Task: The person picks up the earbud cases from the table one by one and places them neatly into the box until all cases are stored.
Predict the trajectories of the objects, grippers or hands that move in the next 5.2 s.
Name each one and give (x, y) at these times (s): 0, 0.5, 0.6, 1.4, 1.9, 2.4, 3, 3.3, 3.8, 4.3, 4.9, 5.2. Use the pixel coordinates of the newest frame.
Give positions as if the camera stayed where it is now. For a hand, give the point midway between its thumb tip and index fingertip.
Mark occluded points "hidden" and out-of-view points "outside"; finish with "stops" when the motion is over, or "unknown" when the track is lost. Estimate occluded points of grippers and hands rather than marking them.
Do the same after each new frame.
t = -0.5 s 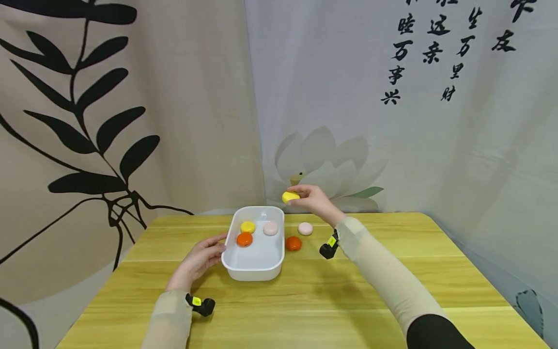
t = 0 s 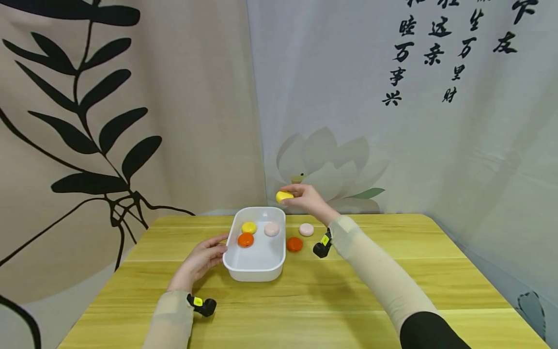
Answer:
yellow earbud case: (284, 197) (277, 195) (275, 196) (267, 199) (264, 201) (260, 201) (257, 202) (257, 204) (257, 209) (257, 213) (254, 220) (253, 224)
right hand: (276, 196) (268, 195) (267, 195) (258, 199) (256, 199) (251, 200) (249, 202) (247, 204) (248, 210) (248, 214) (248, 220) (247, 223)

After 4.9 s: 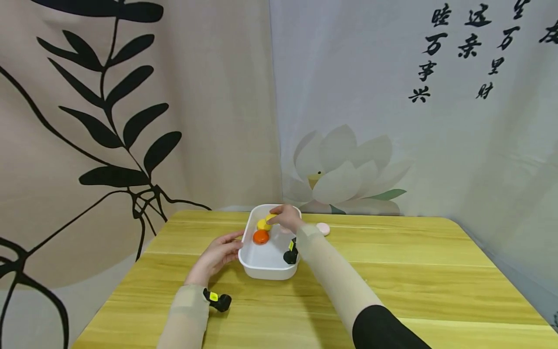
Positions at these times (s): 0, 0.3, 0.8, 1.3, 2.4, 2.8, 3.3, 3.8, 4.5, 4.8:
yellow earbud case: (270, 218) (269, 221) (276, 233) stops
right hand: (264, 218) (262, 220) (264, 220) (279, 202) (319, 216) (317, 221) (315, 225) (315, 226) (317, 223) (317, 222)

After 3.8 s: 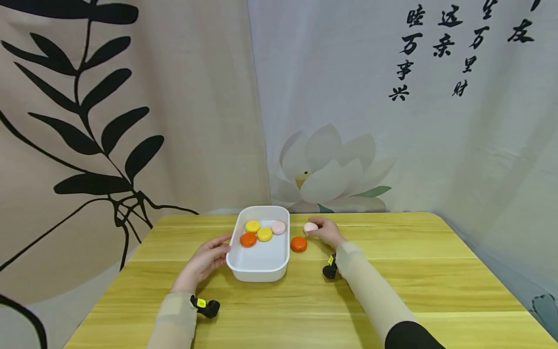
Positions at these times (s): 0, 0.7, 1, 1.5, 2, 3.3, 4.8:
pale pink earbud case: (310, 228) (313, 225) (313, 223) (315, 219) (317, 212) (318, 202) (305, 191)
right hand: (303, 226) (305, 223) (305, 222) (307, 217) (309, 210) (310, 200) (297, 189)

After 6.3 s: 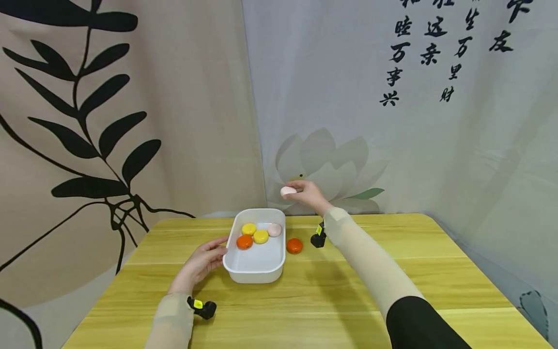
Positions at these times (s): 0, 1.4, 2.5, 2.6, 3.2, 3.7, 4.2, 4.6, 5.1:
pale pink earbud case: (289, 191) (270, 203) (270, 209) (270, 209) (270, 212) (271, 214) (271, 219) (270, 221) (270, 224)
right hand: (280, 191) (261, 204) (259, 209) (260, 209) (260, 213) (261, 214) (260, 219) (261, 222) (261, 224)

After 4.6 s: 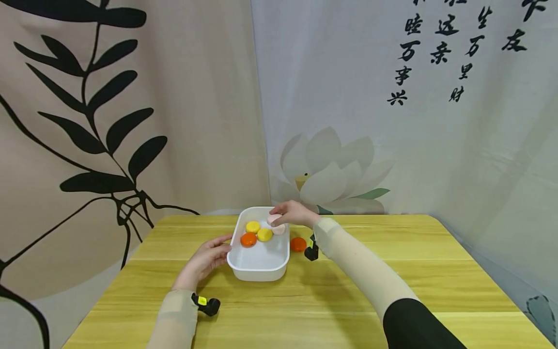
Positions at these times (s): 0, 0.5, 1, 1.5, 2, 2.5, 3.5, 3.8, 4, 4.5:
pale pink earbud case: (275, 219) (274, 222) (276, 226) (276, 231) (276, 244) stops
right hand: (265, 220) (265, 222) (266, 225) (266, 225) (266, 223) (279, 210) (293, 230) (294, 233) (293, 235) (291, 241)

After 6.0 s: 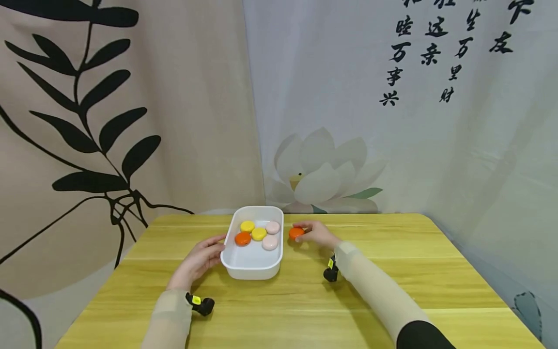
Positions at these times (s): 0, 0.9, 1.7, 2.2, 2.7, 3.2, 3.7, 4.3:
orange earbud case: (296, 234) (308, 219) (308, 215) (309, 212) (311, 209) (307, 207) (302, 207) (295, 208)
right hand: (289, 232) (301, 218) (300, 213) (301, 211) (303, 207) (300, 206) (294, 206) (288, 207)

